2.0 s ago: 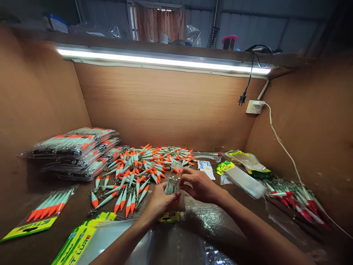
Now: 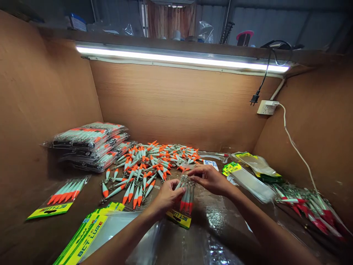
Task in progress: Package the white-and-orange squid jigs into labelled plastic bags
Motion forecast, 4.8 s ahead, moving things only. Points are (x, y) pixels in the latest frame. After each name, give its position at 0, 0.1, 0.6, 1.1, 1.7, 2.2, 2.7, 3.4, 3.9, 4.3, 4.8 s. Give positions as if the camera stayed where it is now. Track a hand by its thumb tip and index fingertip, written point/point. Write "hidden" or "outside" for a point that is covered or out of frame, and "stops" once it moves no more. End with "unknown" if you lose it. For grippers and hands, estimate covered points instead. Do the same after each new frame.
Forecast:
labelled bag filled with squid jigs: (184, 200) (184, 200) (186, 200) (186, 198) (187, 199) (188, 201) (187, 198) (190, 211) (192, 222) (194, 229) (193, 228)
left hand: (189, 188)/(184, 192) (189, 189)/(185, 192) (189, 190)/(189, 185) (188, 187)/(182, 189) (191, 193)/(187, 190) (190, 193)/(189, 188) (189, 190)/(190, 178) (184, 181)/(187, 186) (186, 186)/(188, 191) (188, 190)/(188, 202) (185, 192)/(185, 203)
right hand: (191, 177)/(186, 176) (190, 178)/(185, 176) (191, 175)/(186, 177) (191, 174)/(186, 176) (192, 175)/(187, 177) (191, 178)/(186, 180) (192, 173)/(191, 160) (189, 179)/(189, 182) (185, 185)/(179, 182) (189, 183)/(186, 184) (187, 186)/(186, 189)

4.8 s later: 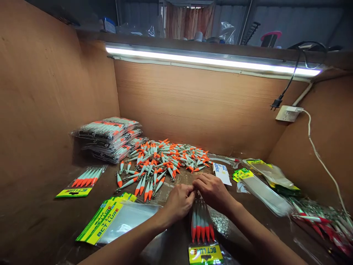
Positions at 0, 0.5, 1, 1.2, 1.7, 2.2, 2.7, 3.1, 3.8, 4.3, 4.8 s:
labelled bag filled with squid jigs: (202, 228) (201, 206) (207, 233) (207, 238) (204, 241) (201, 247) (209, 225) (210, 232) (209, 248) (176, 230) (76, 174)
left hand: (196, 191)/(195, 202) (195, 177)/(199, 177) (207, 192)/(209, 193) (208, 200)/(206, 202) (203, 210)/(203, 204) (205, 229)/(210, 219) (199, 219)/(203, 197) (205, 217)/(203, 203) (214, 233)/(207, 217) (174, 205)/(168, 198) unknown
right hand: (198, 186)/(196, 189) (244, 160)/(237, 163) (215, 198)/(212, 201) (215, 203)/(213, 207) (214, 209)/(211, 211) (219, 218)/(210, 219) (220, 215)/(214, 212) (216, 207)/(214, 205) (216, 220)/(210, 216) (219, 211)/(212, 207) (225, 178)/(220, 170)

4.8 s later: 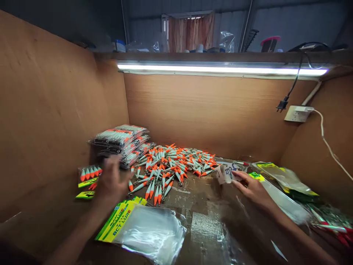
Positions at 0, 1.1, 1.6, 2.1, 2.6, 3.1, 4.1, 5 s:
white cardboard sleeve with blue lettering: (227, 173) (210, 212) (207, 198) (206, 205) (209, 205) (209, 203) (205, 201) (209, 202)
white-and-orange squid jig: hidden (183, 163) (224, 192) (215, 213) (215, 213) (216, 212) hidden (216, 212)
white-and-orange squid jig: hidden hidden hidden hidden (207, 165) (222, 170) (217, 210) (216, 206)
right hand: (233, 181)/(228, 172) (183, 165)/(185, 167) (231, 196)/(229, 196) (219, 205)/(214, 203) (209, 174)/(207, 171) (220, 172)/(222, 173) (216, 202)/(213, 202) (209, 166)/(208, 167)

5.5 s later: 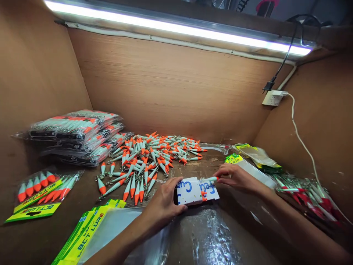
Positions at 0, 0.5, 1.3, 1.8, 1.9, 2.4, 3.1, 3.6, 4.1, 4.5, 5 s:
white cardboard sleeve with blue lettering: (195, 190) (195, 191) (194, 190) (196, 191) (196, 192) (199, 196) (200, 197) (204, 205) (205, 205) stops
white-and-orange squid jig: (204, 199) (205, 200) (202, 197) (204, 200) (204, 201) (206, 207) (209, 210) (214, 219) stops
white-and-orange squid jig: (203, 194) (204, 194) (202, 192) (203, 194) (203, 195) (206, 201) (208, 204) (214, 211) stops
white-and-orange squid jig: (210, 180) (203, 189) (201, 188) (202, 189) (202, 190) (206, 196) (208, 197) (213, 205) stops
white-and-orange squid jig: hidden hidden (209, 175) (201, 185) (200, 185) (205, 191) (207, 193) (213, 200) stops
white-and-orange squid jig: (195, 158) (195, 158) (195, 158) (197, 153) (197, 153) (200, 155) (218, 182) (215, 196) (217, 196) (220, 198) (220, 197)
left hand: (184, 207)/(185, 179) (185, 208)/(185, 180) (183, 206)/(183, 180) (184, 208)/(185, 180) (183, 209)/(185, 181) (182, 208)/(190, 182) (184, 212)/(190, 183) (191, 221)/(197, 191) (192, 221)/(198, 193) (193, 221)/(200, 194) (194, 222)/(203, 196)
right hand: (217, 180)/(215, 179) (202, 183)/(199, 183) (214, 175)/(215, 174) (201, 156)/(200, 158) (199, 153)/(200, 155) (202, 157)/(203, 162) (223, 184)/(222, 184) (212, 197)/(207, 192) (212, 195)/(209, 195) (214, 197)/(211, 197) (215, 194)/(210, 192)

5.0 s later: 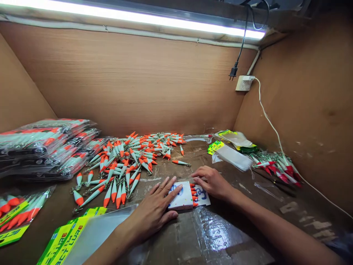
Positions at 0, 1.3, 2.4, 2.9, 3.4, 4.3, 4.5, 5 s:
white cardboard sleeve with blue lettering: (188, 195) (193, 184) (190, 192) (191, 179) (191, 191) (192, 200) stops
clear bag with yellow label: (93, 237) (112, 244) (159, 202) (142, 196) (139, 218) (148, 210) (149, 208) (155, 200)
left hand: (176, 213)/(182, 188) (121, 229)/(121, 212) (165, 176)/(164, 186) (152, 171)/(155, 183) (161, 188)/(159, 201) (184, 206)/(182, 209) (183, 204)/(182, 206) (189, 206)/(186, 203)
right hand: (194, 183)/(191, 182) (201, 189)/(191, 181) (193, 184)/(191, 170) (196, 191)/(193, 163) (202, 202)/(192, 167) (200, 213)/(187, 175) (201, 211)/(187, 177) (198, 213)/(183, 186)

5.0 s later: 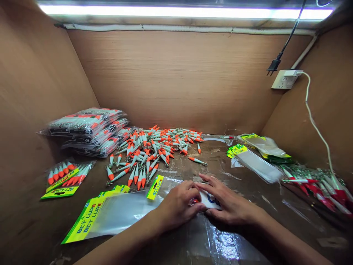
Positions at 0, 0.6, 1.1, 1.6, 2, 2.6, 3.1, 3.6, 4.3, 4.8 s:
white cardboard sleeve with blue lettering: (205, 197) (201, 192) (201, 193) (203, 193) (206, 193) (186, 139) (175, 156) (172, 159) (171, 158) (166, 154)
clear bag with yellow label: (171, 190) (172, 190) (173, 190) (174, 192) (172, 193) (185, 168) (187, 188) (190, 196) (175, 195) (178, 193)
right hand: (211, 212)/(198, 182) (207, 210)/(200, 186) (204, 207)/(199, 180) (208, 208)/(202, 180) (208, 210)/(201, 181) (220, 187)/(235, 157) (212, 184)/(213, 160) (186, 174)/(181, 175) (179, 184)/(174, 185) (179, 183)/(172, 181)

